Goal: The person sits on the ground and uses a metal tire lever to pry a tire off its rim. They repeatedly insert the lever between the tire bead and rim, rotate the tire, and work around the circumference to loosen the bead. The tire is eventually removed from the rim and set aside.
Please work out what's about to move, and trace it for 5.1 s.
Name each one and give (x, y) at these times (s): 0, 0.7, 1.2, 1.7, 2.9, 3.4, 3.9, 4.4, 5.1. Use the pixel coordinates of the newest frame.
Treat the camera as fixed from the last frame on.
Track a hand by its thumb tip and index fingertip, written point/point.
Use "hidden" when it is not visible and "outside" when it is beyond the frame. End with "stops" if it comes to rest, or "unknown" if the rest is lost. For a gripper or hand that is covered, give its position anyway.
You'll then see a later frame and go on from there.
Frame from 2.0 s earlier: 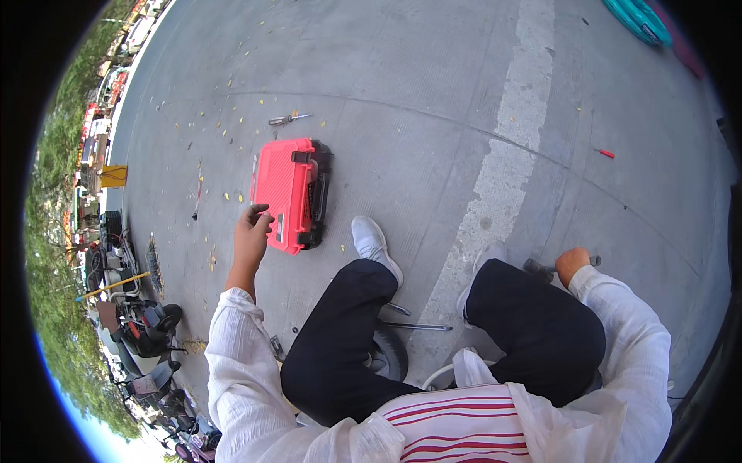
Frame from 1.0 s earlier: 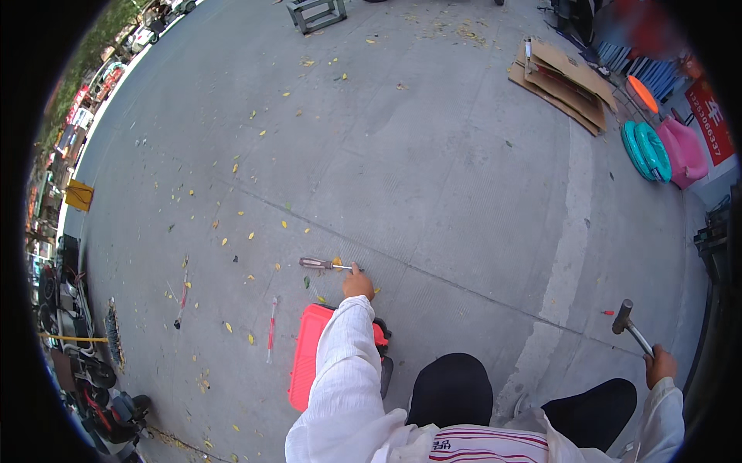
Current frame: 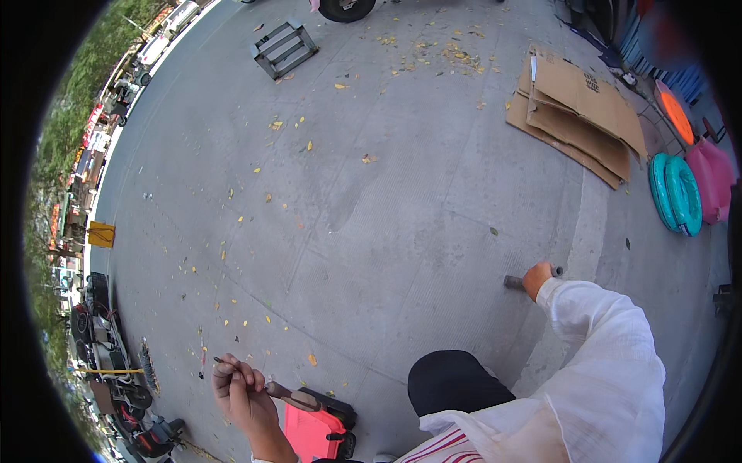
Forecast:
hammer with grey metal handle: (526, 280) (535, 281) (500, 166) (465, 84) (463, 91) (462, 52) (390, 28) (385, 34) (388, 42)
screwdriver with translucent brownish handle: (269, 388) (319, 216) (349, 144) (276, 154) hidden (312, 78) (311, 65) stops
left hand: (237, 370)/(234, 368) (324, 217)/(331, 204) (382, 129)/(391, 120) (276, 157)/(280, 150) (282, 94)/(288, 90) (328, 75)/(333, 70) (330, 66)/(331, 60) (277, 16)/(278, 13) outside
right hand: (534, 287)/(535, 283) (542, 284)/(545, 284) (514, 174)/(527, 170) (478, 83)/(482, 82) (467, 90)/(469, 93) (465, 51)/(472, 48) (394, 26)/(399, 24) (388, 33)/(392, 33) (391, 43)/(400, 41)

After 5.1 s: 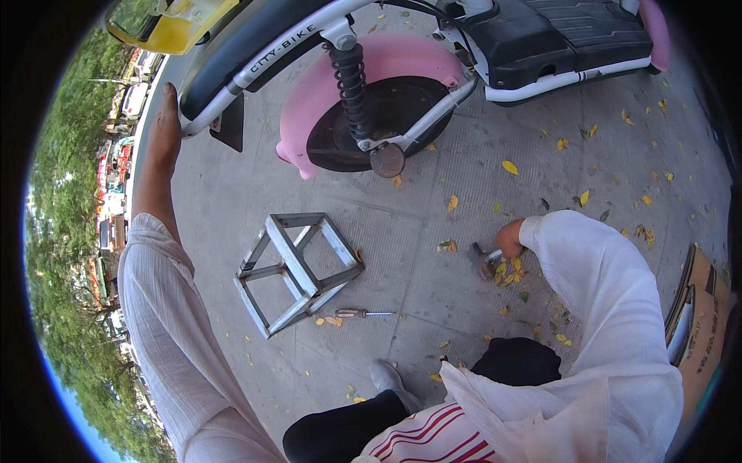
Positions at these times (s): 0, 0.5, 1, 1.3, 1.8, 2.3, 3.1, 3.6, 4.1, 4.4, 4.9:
hammer with grey metal handle: (495, 255) (484, 252) (482, 248) (479, 260) (471, 259) (428, 238) (415, 236) (419, 237) (450, 249) (404, 246) (423, 240)
left hand: (171, 84)/(175, 93) (154, 97)/(180, 93) (175, 109)/(179, 106) (198, 123)/(181, 107) (163, 68)/(179, 72) (171, 69)/(180, 77) (173, 76)/(179, 90) (177, 78)/(178, 82) (231, 97)/(194, 66) (217, 89)/(191, 64) (210, 91)/(186, 66)
right hand: (503, 263)/(519, 254) (481, 253)/(490, 266) (477, 246)/(483, 260) (475, 257)/(482, 270) (464, 251)/(471, 266) (421, 230)/(427, 246) (403, 223)/(411, 234) (407, 239)/(418, 249) (440, 241)/(442, 251) (406, 222)/(400, 235) (431, 220)/(426, 230)

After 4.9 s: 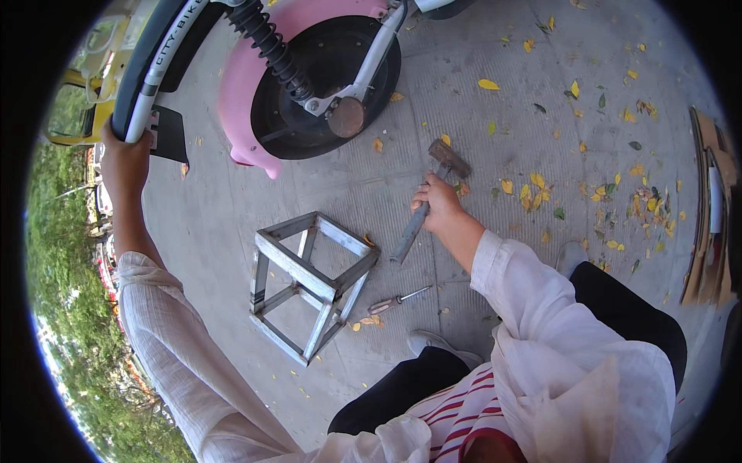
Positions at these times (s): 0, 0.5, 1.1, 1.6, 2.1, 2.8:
hammer with grey metal handle: (428, 193) (415, 194) (362, 224) (375, 217) (389, 216) (389, 204)
left hand: (143, 130)/(113, 118) (144, 126)/(115, 114) (135, 142)/(105, 131) (138, 141)/(107, 131) (138, 138)/(106, 129) (140, 129)/(108, 123)
right hand: (427, 170)/(426, 182) (409, 171)/(412, 183) (342, 195)/(350, 207) (357, 198)/(370, 209) (372, 190)/(382, 201) (378, 174)/(386, 184)

